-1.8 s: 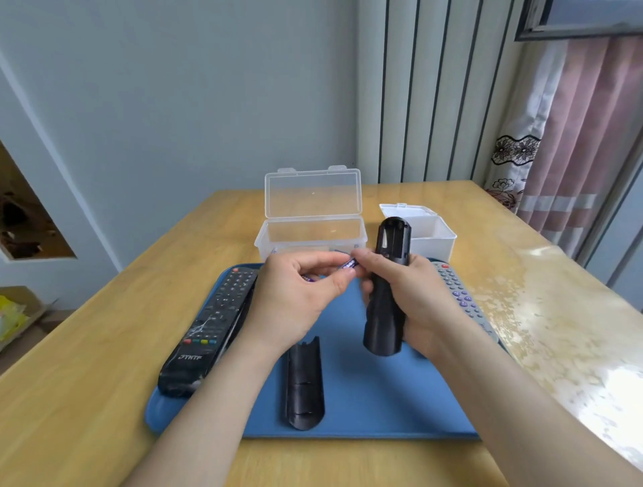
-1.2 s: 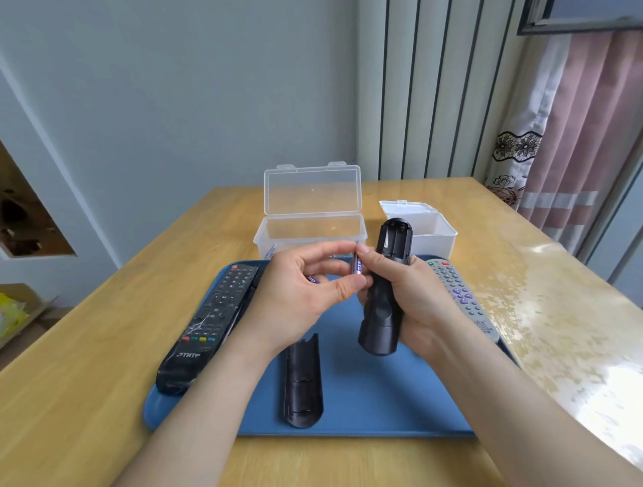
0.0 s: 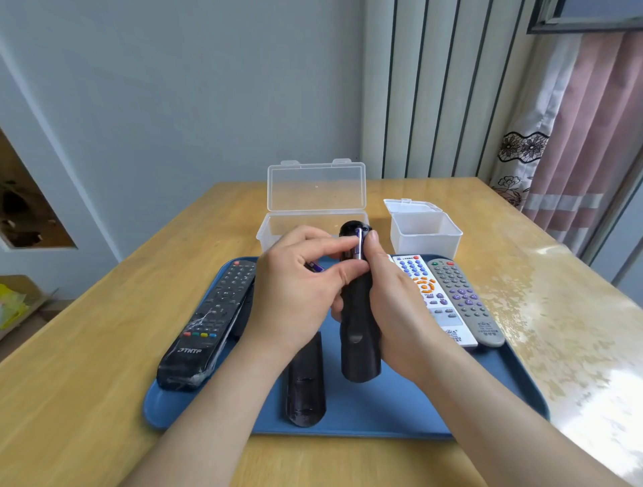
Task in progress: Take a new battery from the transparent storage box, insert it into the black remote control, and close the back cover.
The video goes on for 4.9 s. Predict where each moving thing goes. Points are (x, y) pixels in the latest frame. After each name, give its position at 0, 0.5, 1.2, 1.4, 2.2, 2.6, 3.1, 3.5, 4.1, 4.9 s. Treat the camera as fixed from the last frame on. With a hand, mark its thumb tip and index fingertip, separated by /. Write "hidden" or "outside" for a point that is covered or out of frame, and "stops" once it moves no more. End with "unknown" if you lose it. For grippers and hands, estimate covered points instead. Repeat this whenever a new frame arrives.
rounded black remote: (359, 300) (349, 313) (373, 299) (376, 297) (375, 296) (359, 308) (369, 305) (375, 301) (380, 308) (371, 316)
curved black battery cover: (305, 381) (305, 381) (305, 381) (305, 381) (305, 381) (305, 381) (305, 381) (305, 381) (316, 340) (328, 294)
purple battery: (359, 244) (341, 248) (366, 243) (370, 242) (380, 247) (351, 256) (364, 250) (365, 246) (375, 252) (357, 262)
purple battery: (314, 267) (325, 261) (338, 254) (341, 254) (334, 249) (336, 250) (358, 249) (355, 247) (365, 253) (345, 264)
left hand: (362, 262)/(362, 238) (336, 259)/(336, 238) (331, 254)/(328, 227) (336, 261)/(343, 237) (338, 246)/(334, 229) (337, 241)/(336, 228) (348, 245)/(352, 233) (348, 262)/(346, 245) (340, 338)/(339, 295) (341, 265)/(336, 248)
right hand: (364, 227)/(333, 276) (332, 249)/(312, 279) (362, 247)/(342, 246) (352, 250)/(344, 244) (338, 266)/(349, 254) (362, 224)/(321, 268) (357, 235)/(333, 262) (354, 255)/(340, 249) (349, 261)/(348, 261) (325, 279)/(319, 268)

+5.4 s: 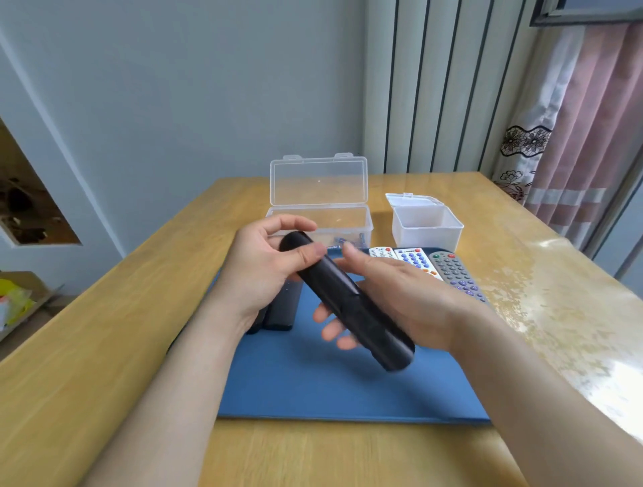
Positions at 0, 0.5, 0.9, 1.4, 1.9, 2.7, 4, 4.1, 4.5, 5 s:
rounded black remote: (348, 301) (366, 236) (378, 235) (381, 240) (375, 236) (391, 244) (377, 240) (377, 238) (382, 244) (373, 254)
curved black battery cover: (321, 273) (339, 255) (367, 265) (380, 269) (377, 266) (391, 271) (377, 264) (378, 263) (386, 265) (375, 272)
left hand: (324, 247)/(316, 230) (336, 236)/(332, 241) (387, 306)/(383, 247) (395, 309)/(385, 233) (390, 302)/(377, 231) (396, 306)/(383, 246) (390, 306)/(383, 230) (392, 304)/(383, 232) (403, 303)/(377, 222) (404, 304)/(381, 231)
right hand: (338, 254)/(311, 287) (351, 242)/(348, 242) (378, 227)/(357, 231) (380, 227)/(358, 232) (376, 227)/(357, 245) (399, 217)/(364, 224) (384, 229)/(351, 231) (385, 228)/(351, 231) (384, 220)/(356, 229) (369, 232)/(349, 248)

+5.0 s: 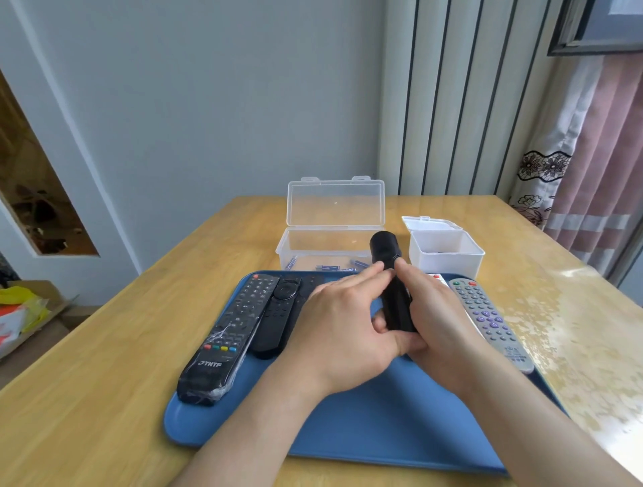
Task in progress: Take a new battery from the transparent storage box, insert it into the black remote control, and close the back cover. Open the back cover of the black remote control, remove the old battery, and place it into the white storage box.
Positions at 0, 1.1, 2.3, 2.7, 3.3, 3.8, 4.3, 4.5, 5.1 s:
rounded black remote: (394, 282) (424, 286) (414, 280) (348, 290) (372, 324) (377, 321) (401, 324) (398, 326) (405, 356)
curved black battery cover: (398, 302) (418, 310) (389, 294) (360, 285) (379, 327) hidden hidden hidden hidden
flat black remote: (303, 297) (303, 297) (303, 297) (303, 297) (303, 297) (303, 297) (303, 297) (310, 295) (328, 289)
left hand: (428, 337)/(402, 258) (417, 337)/(409, 293) (375, 271)/(350, 213) (321, 248)/(302, 222) (351, 272)/(353, 229) (350, 301)/(352, 275) (373, 318)/(368, 276) (349, 301)/(353, 273) (317, 319)/(313, 306)
right hand: (390, 259)/(369, 275) (406, 262)/(386, 262) (370, 272)/(356, 256) (382, 308)/(343, 273) (346, 282)/(332, 289) (368, 312)/(367, 311) (395, 316)/(389, 298) (375, 309)/(368, 288) (366, 314)/(362, 317)

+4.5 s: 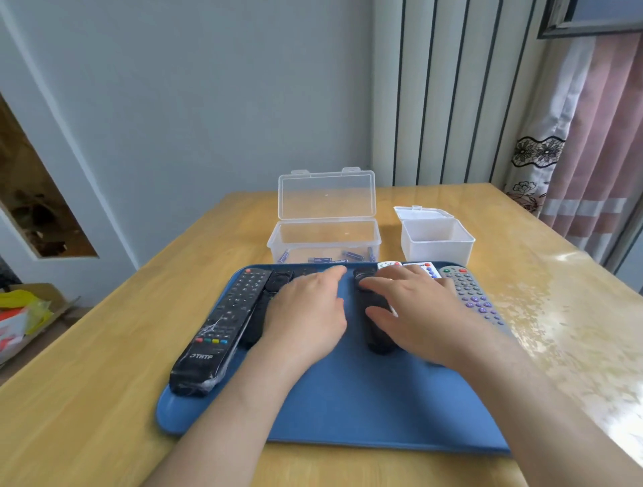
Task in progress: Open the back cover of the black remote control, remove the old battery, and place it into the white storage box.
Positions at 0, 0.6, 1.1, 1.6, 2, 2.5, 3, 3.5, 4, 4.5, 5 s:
rounded black remote: (373, 308) (380, 343) stops
flat black remote: (298, 305) (316, 280) (346, 261) (340, 268) (386, 256) (386, 258) (374, 263) (360, 273) (370, 259) (369, 263) (375, 267)
flat black battery cover: hidden hidden (352, 298) (345, 306) (377, 283) (332, 359) (344, 379) stops
purple battery: hidden hidden hidden hidden hidden (399, 286) (387, 296) (380, 299) (381, 287) (380, 288) (375, 291)
left hand: (339, 290)/(343, 263) (309, 309)/(305, 297) (346, 254)/(355, 260) (343, 250)/(344, 256) (393, 304)/(379, 262) (334, 319)/(343, 337) (380, 304)/(380, 274) (365, 286)/(367, 270) (367, 288)/(361, 264) (379, 296)/(378, 268) (373, 298)/(382, 275)
right hand: (365, 297)/(359, 277) (357, 302)/(354, 305) (353, 260)/(328, 266) (336, 276)/(326, 255) (386, 252)/(370, 249) (391, 264)/(379, 250) (376, 283)/(366, 269) (369, 263)/(354, 269) (377, 253)/(351, 243) (386, 236)/(345, 249) (378, 235)/(347, 255)

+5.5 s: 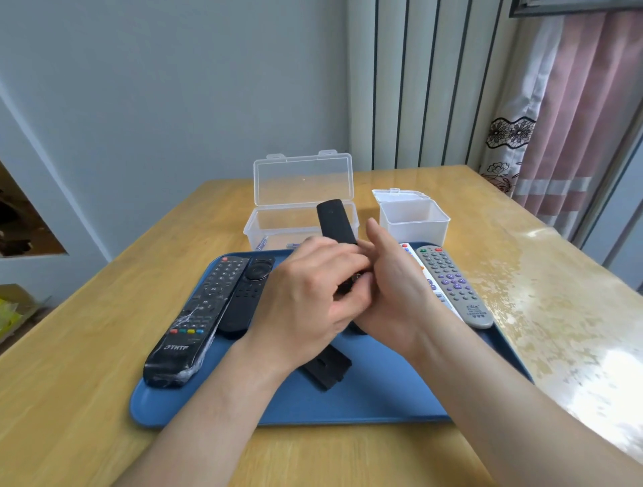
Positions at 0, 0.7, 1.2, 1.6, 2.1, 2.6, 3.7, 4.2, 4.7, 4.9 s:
flat black remote: (342, 241) (342, 232) (342, 219) (357, 220) (346, 218) (349, 227) (353, 232) (345, 231) (347, 230) (355, 235)
purple battery: hidden hidden (295, 259) (303, 261) (303, 261) (315, 269) (316, 272) (308, 271) (312, 273) (317, 275)
left hand: (364, 269)/(368, 262) (341, 248)/(341, 246) (334, 250)/(333, 232) (339, 264)/(341, 228) (339, 263)/(337, 237) (347, 276)/(345, 252) (352, 287)/(346, 256) (348, 280)/(335, 251) (350, 286)/(338, 255) (354, 290)/(344, 259)
right hand: (367, 222)/(325, 240) (342, 256)/(324, 231) (328, 258)/(306, 234) (335, 262)/(315, 236) (331, 250)/(316, 237) (337, 263)/(333, 251) (341, 270)/(335, 259) (333, 262)/(321, 251) (340, 272)/(328, 250) (346, 275)/(334, 254)

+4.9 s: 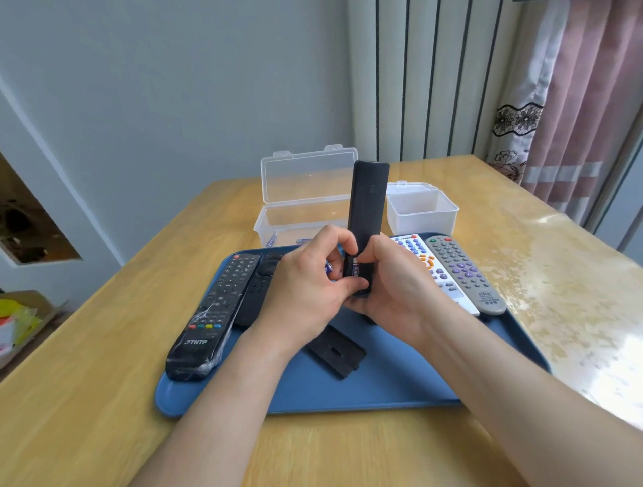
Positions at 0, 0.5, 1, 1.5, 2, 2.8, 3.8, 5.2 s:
flat black remote: (365, 227) (350, 216) (337, 261) (358, 265) (362, 281) (363, 282) (364, 288) (355, 237)
purple battery: (329, 267) (295, 246) (302, 248) (290, 239) hidden hidden hidden hidden
left hand: (366, 281)/(355, 250) (309, 238)/(319, 220) (333, 228)/(328, 196) (325, 215)/(324, 201) (322, 228)/(325, 214) (342, 252)/(330, 220) (334, 256)/(332, 234) (300, 216)/(310, 235)
right hand: (357, 266)/(345, 247) (356, 241)/(344, 223) (343, 225)/(332, 215) (336, 234)/(321, 241) (349, 255)/(332, 274) (352, 255)/(330, 270) (352, 261)/(335, 281) (371, 241)/(352, 215)

